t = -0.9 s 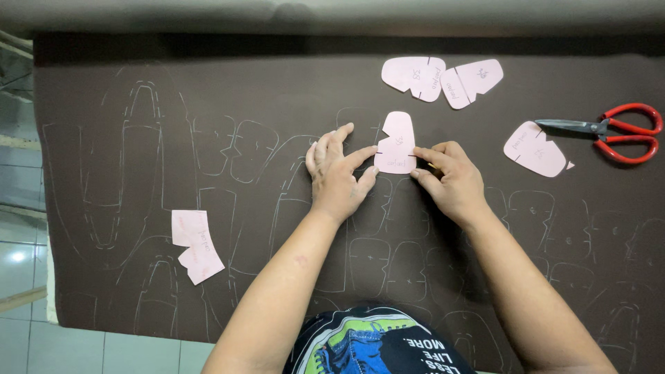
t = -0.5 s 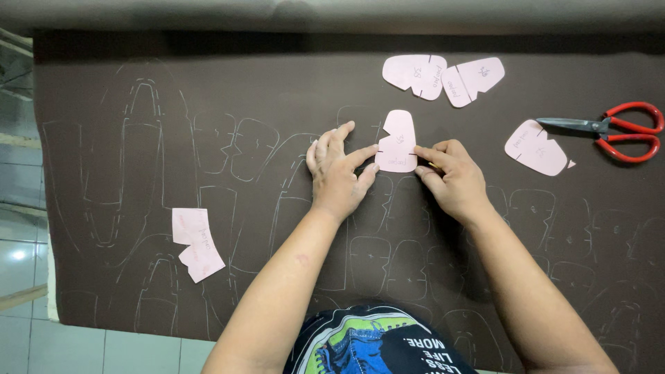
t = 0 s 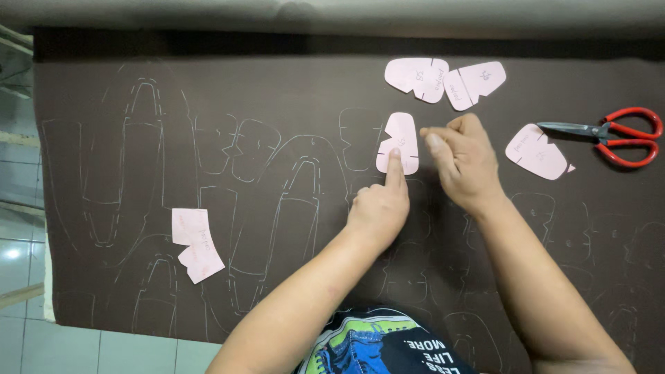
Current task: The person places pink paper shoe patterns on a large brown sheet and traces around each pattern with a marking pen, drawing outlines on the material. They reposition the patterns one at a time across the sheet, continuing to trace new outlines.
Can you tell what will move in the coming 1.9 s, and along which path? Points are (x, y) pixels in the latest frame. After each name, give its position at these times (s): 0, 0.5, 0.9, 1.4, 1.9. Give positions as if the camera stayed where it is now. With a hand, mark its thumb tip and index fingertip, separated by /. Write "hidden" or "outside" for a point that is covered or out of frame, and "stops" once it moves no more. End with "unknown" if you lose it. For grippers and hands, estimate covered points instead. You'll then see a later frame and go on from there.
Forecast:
thin marking pen: (427, 141) (413, 138) (401, 135) (387, 132) (389, 114)
left hand: (391, 197)/(391, 165) (396, 196)/(390, 169) (400, 187)/(388, 159) stops
right hand: (431, 142)/(427, 136) (377, 152)/(382, 152) (385, 149)/(393, 149) (387, 130)/(393, 127) (384, 117)/(390, 116)

